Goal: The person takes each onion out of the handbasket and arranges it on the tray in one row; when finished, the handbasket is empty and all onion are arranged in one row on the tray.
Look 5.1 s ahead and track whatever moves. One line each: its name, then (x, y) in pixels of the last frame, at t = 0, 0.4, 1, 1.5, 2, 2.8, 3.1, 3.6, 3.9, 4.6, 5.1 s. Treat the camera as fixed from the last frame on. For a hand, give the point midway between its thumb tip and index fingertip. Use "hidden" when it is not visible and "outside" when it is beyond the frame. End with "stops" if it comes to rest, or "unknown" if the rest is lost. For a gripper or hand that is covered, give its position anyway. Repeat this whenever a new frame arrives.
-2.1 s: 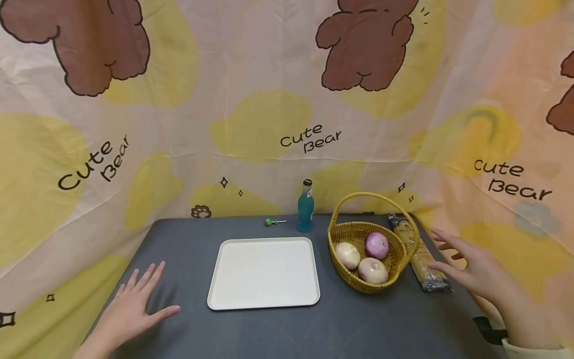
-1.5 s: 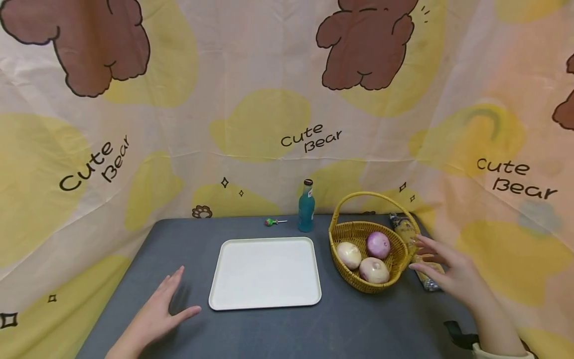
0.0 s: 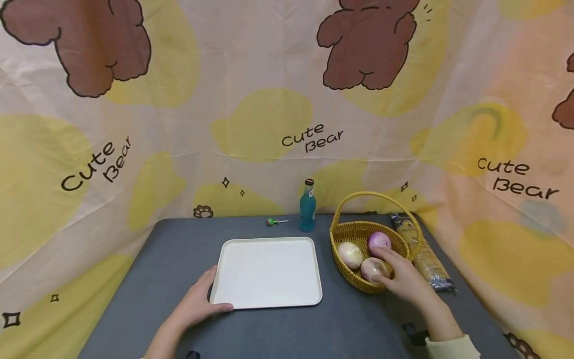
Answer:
pale onion with purple patches: (375, 270) (375, 270) (373, 268) (377, 259) (371, 250) (346, 248) (335, 249) (313, 250) (305, 251) (286, 254) (274, 257)
right hand: (370, 264) (366, 264) (367, 270) (373, 258) (365, 249) (340, 248) (329, 249) (308, 250) (298, 251) (278, 253) (267, 256)

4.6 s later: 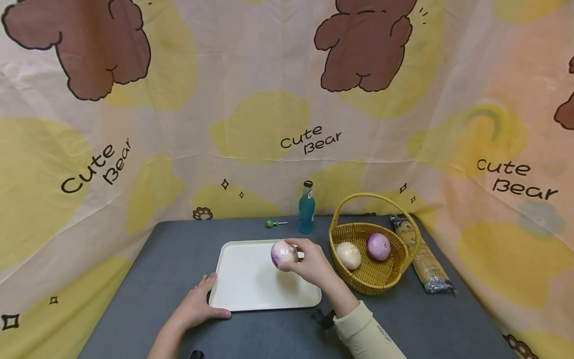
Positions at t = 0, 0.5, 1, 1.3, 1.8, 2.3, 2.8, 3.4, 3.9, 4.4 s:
pale onion with purple patches: (284, 255) (273, 258) (257, 258) (248, 260) (239, 262) (235, 267) stops
right hand: (277, 254) (266, 257) (250, 257) (240, 258) (231, 261) (226, 265) (230, 257) (241, 255) (251, 254) (264, 247)

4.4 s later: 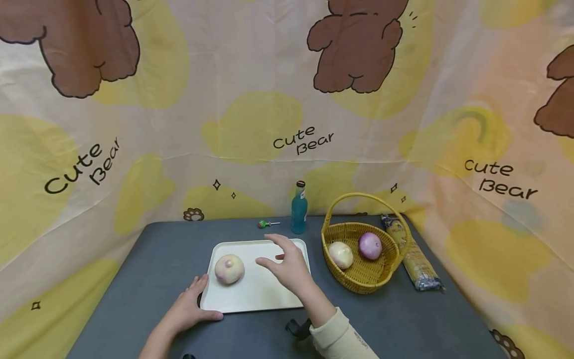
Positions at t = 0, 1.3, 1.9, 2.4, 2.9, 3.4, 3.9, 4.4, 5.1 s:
cream white onion: (341, 255) (341, 255) (341, 255) (341, 255) (340, 253) (340, 253) (342, 248) (343, 239) (329, 240)
right hand: (256, 247) (302, 239) (328, 238) (341, 238) (337, 243) (334, 249) (338, 245) (339, 236) (325, 237)

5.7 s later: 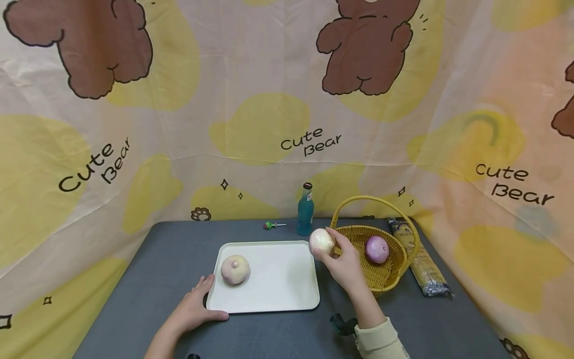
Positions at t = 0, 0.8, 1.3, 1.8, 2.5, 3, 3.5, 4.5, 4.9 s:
cream white onion: (321, 243) (300, 250) (288, 254) (276, 260) (269, 267) stops
right hand: (317, 241) (293, 245) (280, 250) (268, 255) (261, 262) (258, 262) (263, 257) (286, 240) (300, 238)

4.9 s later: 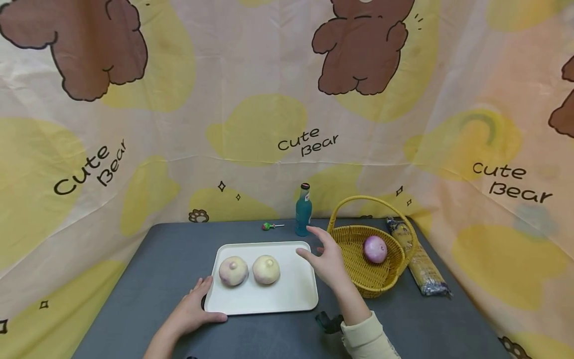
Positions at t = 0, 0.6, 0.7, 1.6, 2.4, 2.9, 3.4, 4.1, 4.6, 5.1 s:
purple onion: (376, 249) (376, 249) (376, 249) (376, 249) (373, 247) (363, 247) (354, 245) (338, 246) (318, 251) (303, 258)
right hand: (298, 239) (320, 238) (324, 238) (358, 238) (366, 247) (359, 245) (354, 242) (335, 246) (316, 251) (302, 259)

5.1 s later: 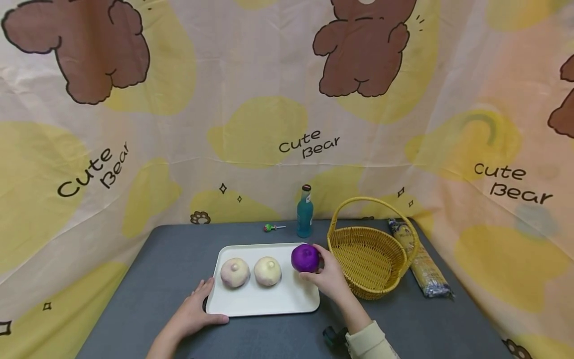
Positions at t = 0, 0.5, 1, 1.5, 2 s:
purple onion: (305, 259) (298, 265) stops
right hand: (304, 260) (296, 266) (295, 269) (296, 268) (298, 258)

